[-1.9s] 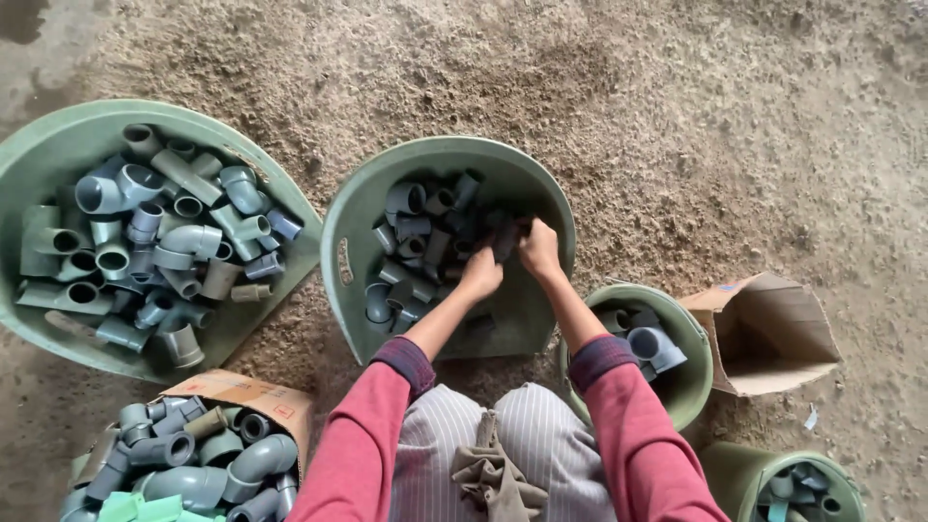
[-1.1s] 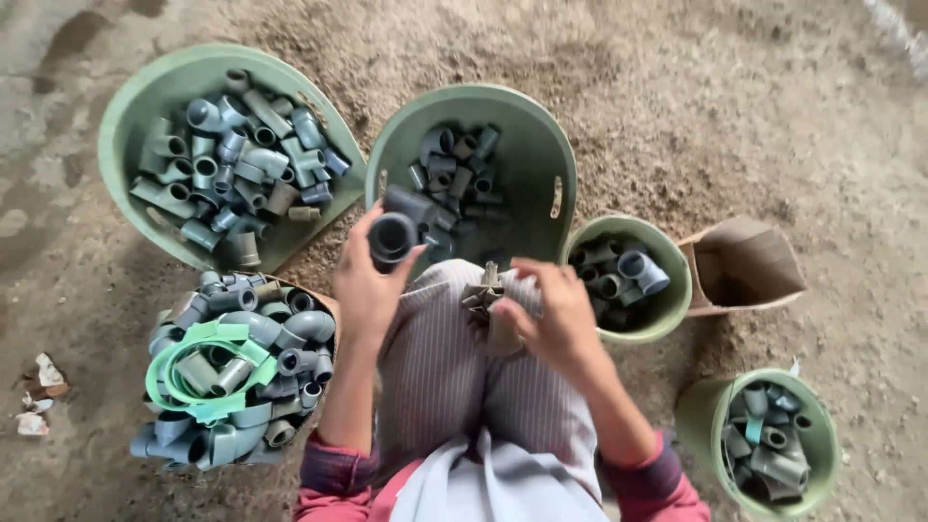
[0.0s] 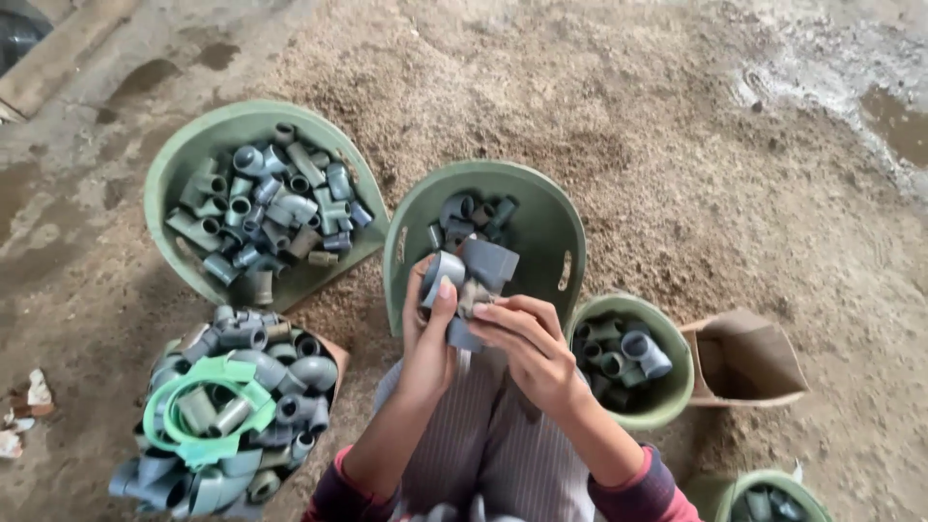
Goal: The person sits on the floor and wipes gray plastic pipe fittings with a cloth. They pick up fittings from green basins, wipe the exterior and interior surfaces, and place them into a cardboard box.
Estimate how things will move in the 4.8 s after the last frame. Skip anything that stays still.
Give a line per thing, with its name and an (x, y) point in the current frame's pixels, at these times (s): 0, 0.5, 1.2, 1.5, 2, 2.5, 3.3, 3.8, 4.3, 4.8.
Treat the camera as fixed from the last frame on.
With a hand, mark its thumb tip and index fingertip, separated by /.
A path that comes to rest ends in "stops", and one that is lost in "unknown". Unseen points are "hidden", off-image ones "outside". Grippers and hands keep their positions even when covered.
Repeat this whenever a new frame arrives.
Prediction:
gray plastic tee pipe fitting: (470, 286) (463, 237) (478, 399) (483, 468) (455, 433) (458, 437) (454, 411) (462, 426) (456, 454) (472, 452)
gray-brown wiping cloth: (480, 302) (480, 217) (517, 403) (521, 371) (507, 416) (508, 415) (502, 422) (497, 393) (500, 378) (529, 395)
left hand: (441, 283)/(443, 261) (440, 210)/(459, 210) (449, 389)/(452, 349) (455, 467)/(465, 429) (409, 433)/(428, 397) (423, 463)/(422, 418) (419, 439)/(422, 392) (416, 425)/(453, 385) (412, 445)/(476, 403) (507, 484)/(439, 454)
right hand: (485, 328)/(469, 324) (499, 221)/(487, 201) (541, 406)/(502, 376) (534, 494)/(505, 472) (509, 507)/(486, 491) (509, 511)/(503, 473) outside/(465, 507) (495, 496)/(475, 477) (500, 485)/(478, 459) (534, 491)/(533, 457)

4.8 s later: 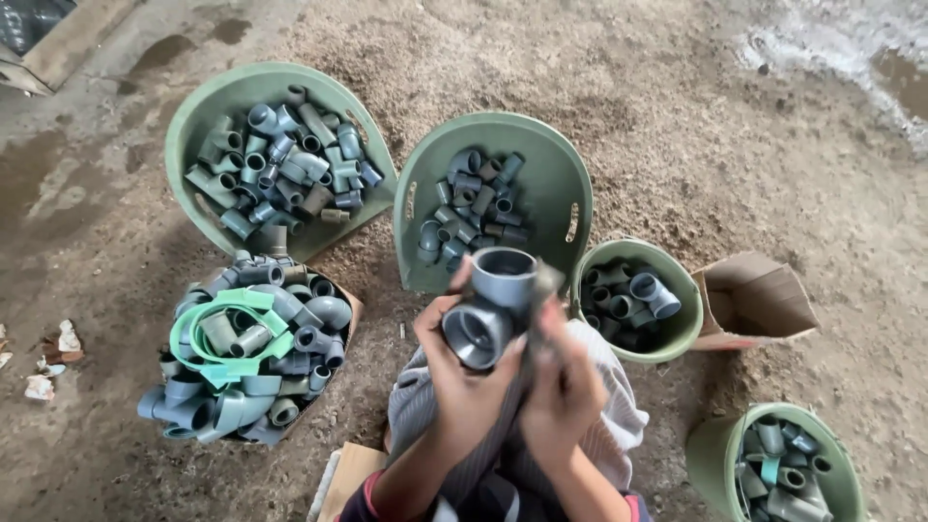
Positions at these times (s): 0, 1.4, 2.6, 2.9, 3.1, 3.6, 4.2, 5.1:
gray plastic tee pipe fitting: (490, 304) (503, 343) (524, 472) (507, 483) (510, 507) outside outside (513, 407)
gray-brown wiping cloth: (542, 302) (552, 406) (576, 501) (547, 513) outside outside (524, 518) (552, 403)
left hand: (523, 337)/(458, 303) (510, 354)/(473, 308) (518, 471)/(503, 410) (474, 473)/(488, 412) (465, 505)/(479, 431) outside/(483, 479) outside/(474, 455) (477, 407)/(489, 362)
right hand: (550, 349)/(548, 320) (578, 420)/(573, 383) outside/(563, 491) outside outside outside outside/(511, 521) (548, 426)/(547, 401)

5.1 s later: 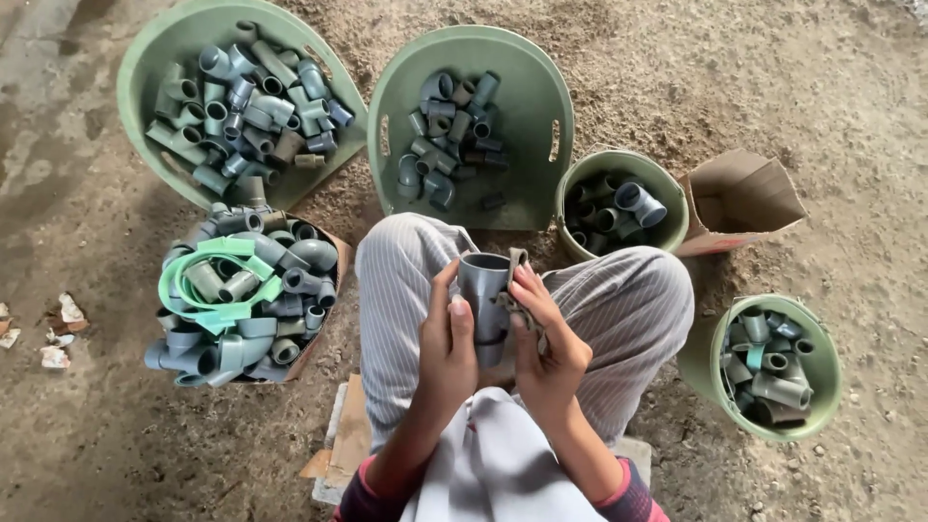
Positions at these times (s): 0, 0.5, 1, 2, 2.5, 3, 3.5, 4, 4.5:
gray plastic tee pipe fitting: (486, 302) (475, 292) (503, 273) (467, 250) (464, 262) (462, 264) (465, 294) (486, 333) (478, 342)
gray-brown wiping cloth: (518, 287) (505, 271) (528, 247) (493, 261) (494, 261) (495, 259) (560, 328) (522, 340) (510, 364)
left hand: (449, 304)/(460, 264) (447, 287)/(456, 253) (474, 261)/(485, 237) (436, 255)/(453, 238) (450, 268)/(445, 244) (431, 283)/(442, 233) (425, 288)/(416, 267) (467, 334)/(462, 296) (458, 334)/(458, 303)
right hand: (515, 309)/(512, 286) (518, 293)/(513, 264) (535, 266)/(530, 238) (488, 314)/(455, 297) (495, 304)/(479, 282) (484, 301)/(467, 281) (606, 324)/(603, 296) (522, 347)/(515, 326) (522, 355)/(505, 335)

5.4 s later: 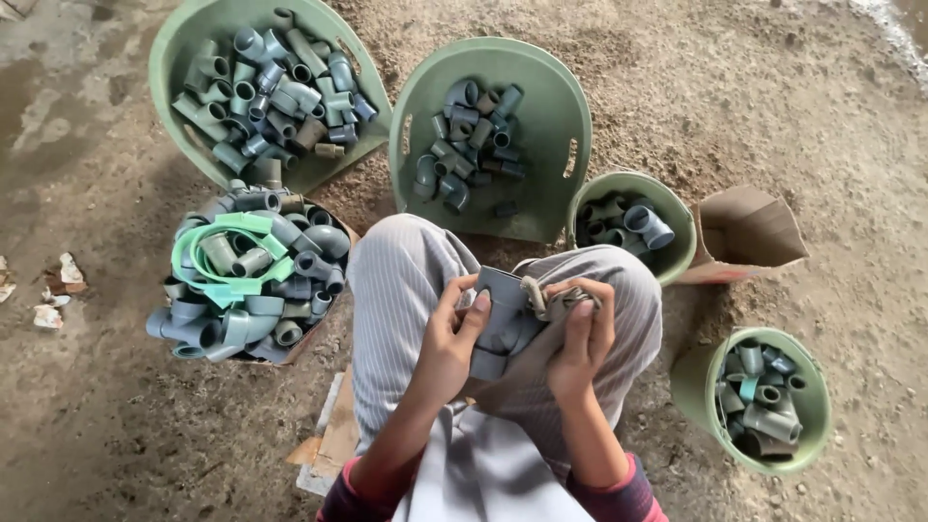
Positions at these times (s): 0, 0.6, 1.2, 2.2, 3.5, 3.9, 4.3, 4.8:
gray plastic tee pipe fitting: (500, 320) (481, 282) (468, 278) (452, 263) (452, 247) (457, 252) (473, 272) (539, 250)
gray-brown wiping cloth: (548, 331) (527, 250) (505, 304) (575, 272) (541, 295) (507, 279) (529, 281) (516, 308)
left hand: (476, 300)/(485, 288) (455, 251)/(470, 248) (467, 263)/(458, 244) (420, 246)/(461, 227) (437, 240)/(431, 213) (443, 249)/(441, 227) (437, 248)/(475, 226) (538, 230)/(531, 194)
right hand: (592, 304)/(563, 288) (566, 271)/(550, 251) (498, 304)/(498, 287) (552, 305)/(595, 295) (562, 310)/(555, 288) (512, 294)/(508, 299) (522, 268)/(516, 302) (576, 250)/(546, 252)

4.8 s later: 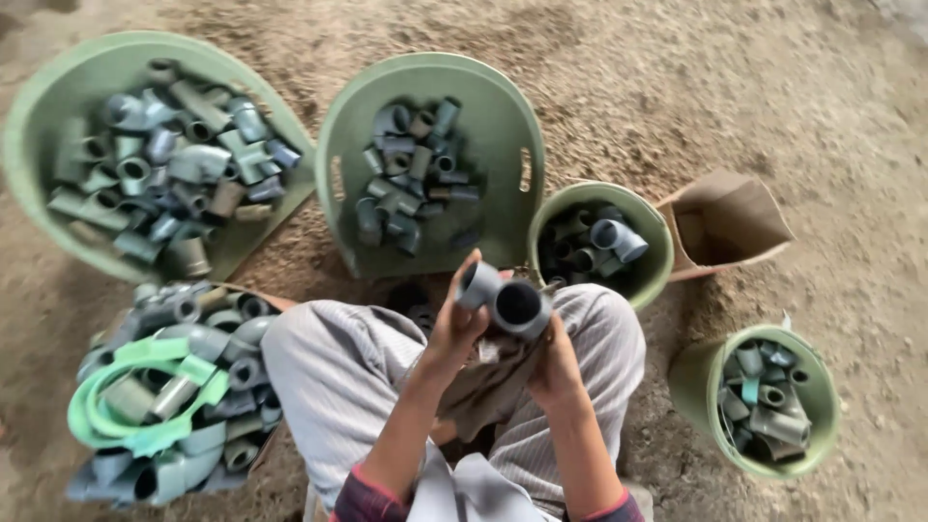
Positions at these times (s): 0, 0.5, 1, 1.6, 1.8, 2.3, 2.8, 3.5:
gray plastic tee pipe fitting: (505, 300) (572, 236) stops
gray-brown wiping cloth: (490, 377) (537, 311) (433, 233) (473, 237) (510, 260) (507, 282) (521, 297) (436, 383)
blue-gray plastic elbow pipe fitting: (405, 233) (405, 233) (395, 251) (393, 230) (414, 201) (419, 167) (431, 311) (407, 416)
left hand: (494, 312)/(479, 260) (553, 239)/(548, 218) (402, 251)/(390, 258) (396, 254)/(390, 262) (408, 221)/(403, 218) (424, 176)/(419, 179) (412, 331)/(406, 290) (350, 440)/(400, 384)
right hand: (544, 299)/(512, 302) (578, 272)/(558, 265) (432, 208)/(433, 211) (454, 235)/(464, 229) (498, 237)/(502, 230) (533, 250)/(520, 245) (500, 351)/(514, 330) (455, 401)/(435, 370)

